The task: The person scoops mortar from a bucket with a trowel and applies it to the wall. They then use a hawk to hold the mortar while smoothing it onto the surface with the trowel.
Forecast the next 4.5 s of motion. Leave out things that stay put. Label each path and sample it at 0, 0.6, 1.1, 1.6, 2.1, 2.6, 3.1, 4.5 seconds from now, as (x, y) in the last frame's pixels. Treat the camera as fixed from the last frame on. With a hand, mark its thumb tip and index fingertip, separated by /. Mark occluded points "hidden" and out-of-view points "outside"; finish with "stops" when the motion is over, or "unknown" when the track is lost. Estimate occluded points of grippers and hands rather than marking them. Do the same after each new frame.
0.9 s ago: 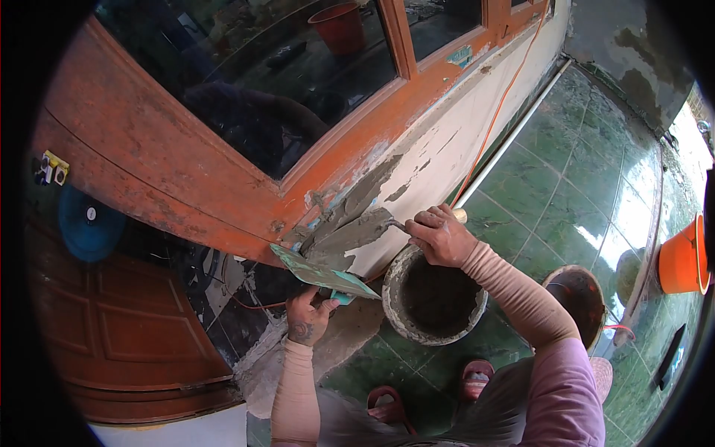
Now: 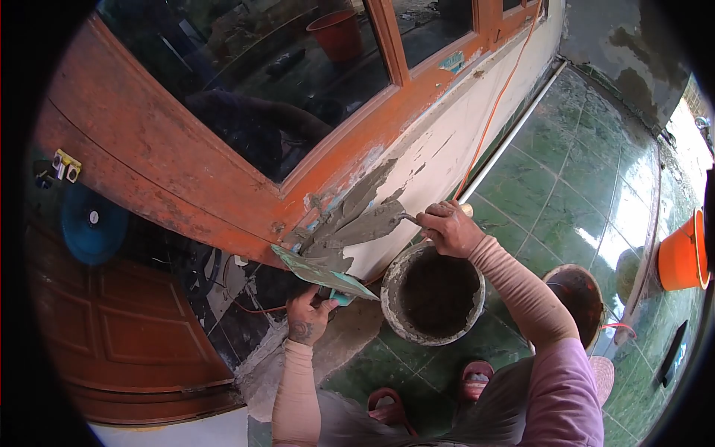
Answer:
metal trowel with wooden handle: (385, 217) (375, 228) (383, 226) (375, 220) (374, 227) (381, 230) stops
right hand: (426, 234)/(422, 223) (413, 241)/(411, 234) (423, 237)/(419, 228) (411, 236)/(409, 226) (411, 237)/(409, 230) (420, 236)/(415, 228) (427, 235)/(417, 229) (427, 231)/(414, 222)

